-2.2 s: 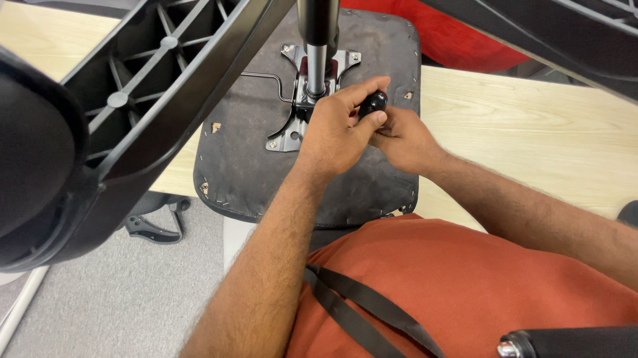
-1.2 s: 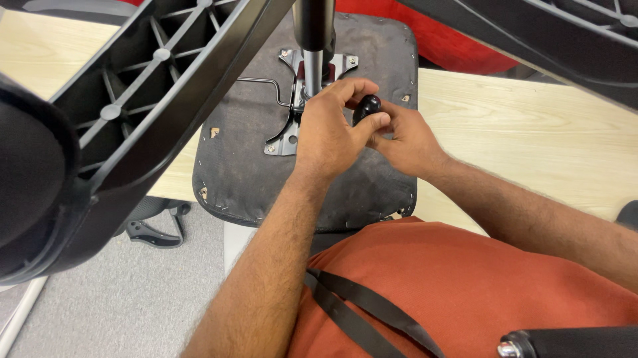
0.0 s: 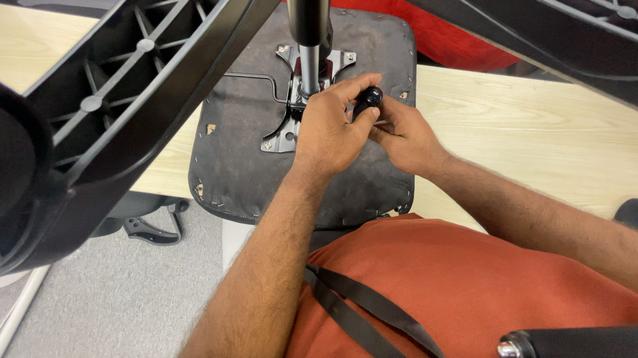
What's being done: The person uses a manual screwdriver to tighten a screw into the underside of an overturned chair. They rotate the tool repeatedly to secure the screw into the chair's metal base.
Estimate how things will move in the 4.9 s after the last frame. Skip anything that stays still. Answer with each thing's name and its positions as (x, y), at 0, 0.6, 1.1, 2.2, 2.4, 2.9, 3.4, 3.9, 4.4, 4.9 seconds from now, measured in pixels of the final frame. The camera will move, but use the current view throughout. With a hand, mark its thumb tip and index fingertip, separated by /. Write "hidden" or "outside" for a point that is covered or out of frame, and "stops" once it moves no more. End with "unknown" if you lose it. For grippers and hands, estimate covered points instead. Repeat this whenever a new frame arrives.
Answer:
left hand: (374, 110)/(375, 75) (380, 111)/(377, 72) (383, 117)/(367, 92) (367, 112)/(372, 87) (370, 116)/(366, 91) (369, 112)/(374, 83) (378, 119)/(361, 93) (371, 113)/(373, 90) (381, 116)/(368, 94) (371, 111)/(371, 87)
right hand: (364, 128)/(358, 113) (362, 130)/(357, 112) (362, 135)/(358, 120) (355, 137)/(355, 120) (350, 142)/(360, 123) (359, 133)/(355, 119) (355, 130)/(361, 109) (359, 133)/(359, 107) (360, 130)/(360, 109) (370, 121)/(365, 91)

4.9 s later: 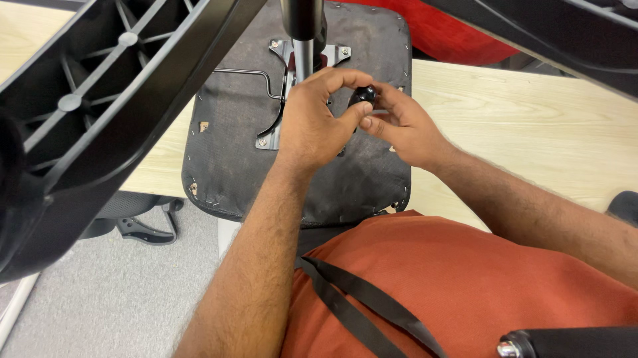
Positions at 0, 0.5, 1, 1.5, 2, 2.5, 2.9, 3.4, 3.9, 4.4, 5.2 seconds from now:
left hand: (366, 108)/(365, 84) (366, 97)/(370, 65) (372, 105)/(365, 85) (375, 105)/(364, 80) (368, 104)/(362, 78) (371, 120)/(378, 84) (375, 124)/(373, 88) (373, 120)/(370, 89) (363, 121)/(373, 79) (380, 124)/(373, 87) (377, 125)/(369, 89)
right hand: (364, 119)/(359, 88) (364, 115)/(358, 94) (354, 124)/(358, 88) (355, 121)/(350, 105) (350, 131)/(358, 96) (353, 134)/(348, 114) (354, 137)/(356, 122) (349, 143)/(351, 111) (352, 138)/(348, 123) stops

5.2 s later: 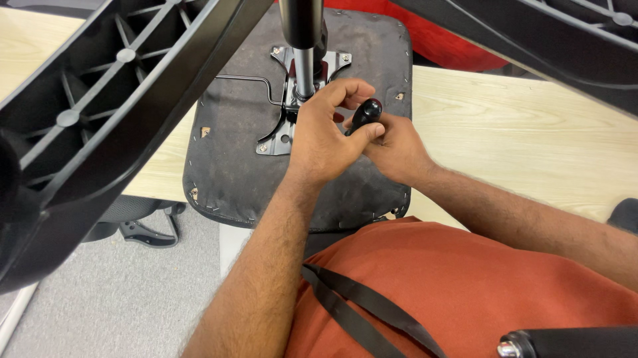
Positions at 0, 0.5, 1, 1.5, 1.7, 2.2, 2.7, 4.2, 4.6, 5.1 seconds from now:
left hand: (378, 129)/(370, 94) (373, 125)/(375, 94) (378, 128)/(373, 82) (382, 130)/(371, 101) (386, 132)/(372, 90) (375, 126)/(374, 97) (377, 128)/(373, 81) (376, 130)/(375, 105) (370, 130)/(383, 86) (377, 127)/(372, 101)

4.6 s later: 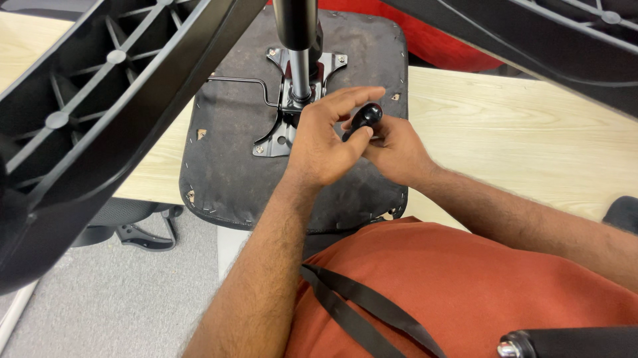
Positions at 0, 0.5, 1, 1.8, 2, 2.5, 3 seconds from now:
left hand: (367, 131)/(379, 88) (374, 129)/(369, 102) (366, 130)/(380, 95) (371, 133)/(382, 92) (373, 130)/(378, 98) (376, 133)/(364, 87) (372, 124)/(372, 97)

